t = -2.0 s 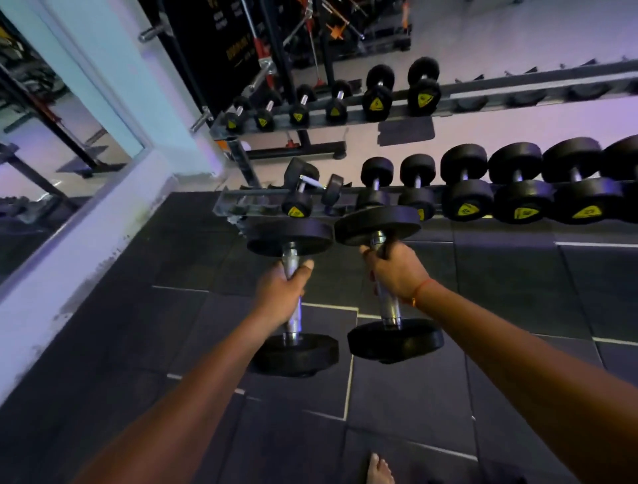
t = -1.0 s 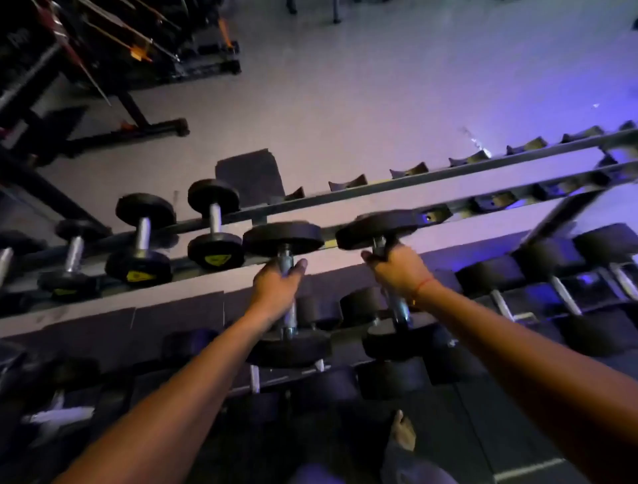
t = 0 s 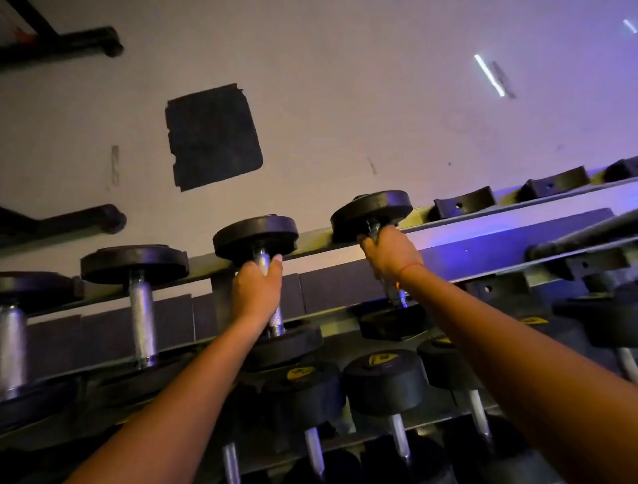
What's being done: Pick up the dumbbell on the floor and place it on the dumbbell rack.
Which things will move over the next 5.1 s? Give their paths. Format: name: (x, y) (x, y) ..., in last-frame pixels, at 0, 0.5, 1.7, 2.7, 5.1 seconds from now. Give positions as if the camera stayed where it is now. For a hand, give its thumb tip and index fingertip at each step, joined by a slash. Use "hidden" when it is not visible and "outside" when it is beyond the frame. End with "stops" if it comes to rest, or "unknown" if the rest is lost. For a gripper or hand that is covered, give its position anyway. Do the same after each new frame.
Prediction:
left hand: (277, 254)/(272, 274) (287, 269)/(253, 280) unknown
right hand: (362, 237)/(368, 244) (389, 265)/(414, 254) unknown

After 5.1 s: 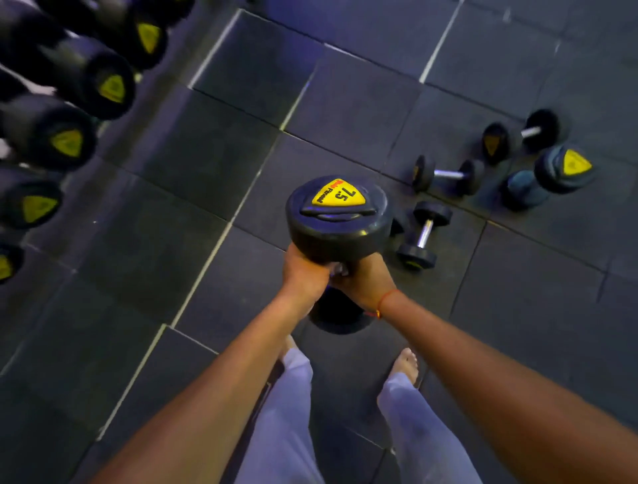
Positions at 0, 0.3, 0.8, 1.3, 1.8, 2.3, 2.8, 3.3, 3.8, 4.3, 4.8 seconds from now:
black 7.5 dumbbell: (339, 254) (196, 224) (41, 67) outside outside outside outside outside stops
left hand: (343, 262)/(336, 243) (194, 191)/(188, 180) (16, 15)/(30, 29) outside outside outside outside outside outside outside (415, 154)/(403, 137)
right hand: (333, 277)/(340, 273) (198, 255)/(203, 240) (24, 78)/(52, 73) outside outside outside outside outside outside (337, 28)/outside (415, 204)/(431, 193)

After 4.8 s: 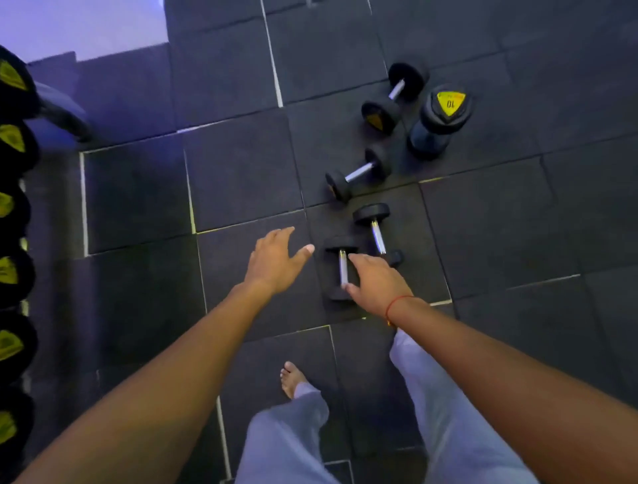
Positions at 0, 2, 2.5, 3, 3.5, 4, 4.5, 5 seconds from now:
black 7.5 dumbbell: (343, 269) hidden hidden outside outside outside outside outside

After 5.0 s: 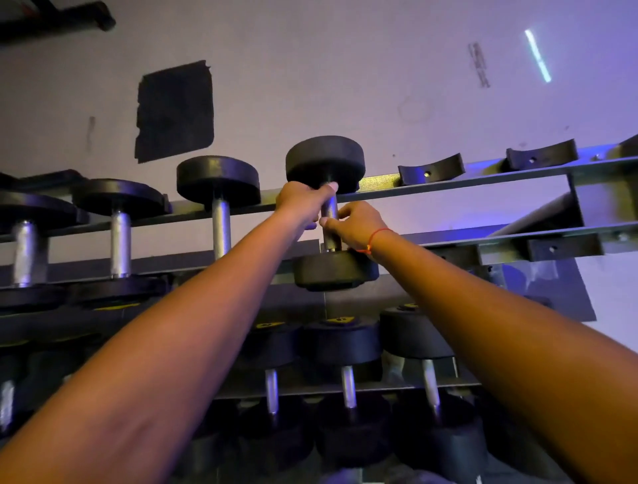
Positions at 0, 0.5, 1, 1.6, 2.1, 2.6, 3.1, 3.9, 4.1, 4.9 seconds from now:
left hand: (335, 183)/(326, 200) (322, 292)/(303, 250) outside outside outside outside outside outside outside unknown
right hand: (320, 216)/(332, 221) (372, 298)/(399, 261) outside outside outside outside outside outside outside unknown

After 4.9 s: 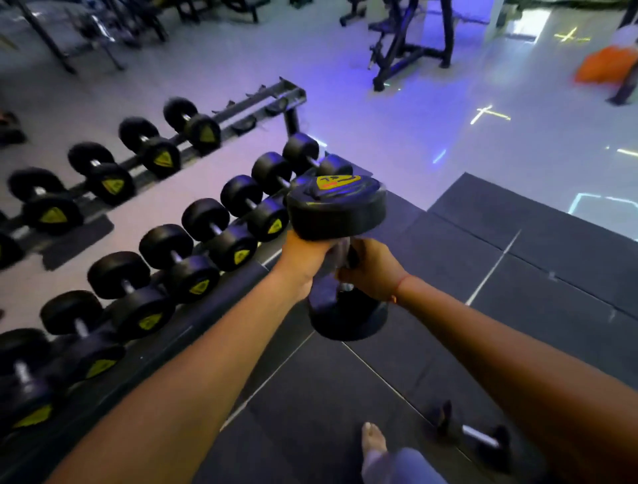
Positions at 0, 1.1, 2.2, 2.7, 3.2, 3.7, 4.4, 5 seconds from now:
black 7.5 dumbbell: (342, 257) (250, 117) (232, 109) stops
left hand: (345, 237)/(337, 222) (245, 91)/(243, 93) (225, 93)/(226, 98) (245, 59)/(238, 63) (317, 95)/(308, 78) (447, 244)/(442, 219) (621, 440)/(588, 409) (500, 430)/(490, 425)
right hand: (336, 269)/(339, 255) (244, 109)/(250, 107) (231, 99)/(236, 101) (259, 72)/(262, 64) (354, 101)/(361, 82) (504, 291)/(528, 271) (578, 464)/(590, 461) (471, 423)/(472, 430)

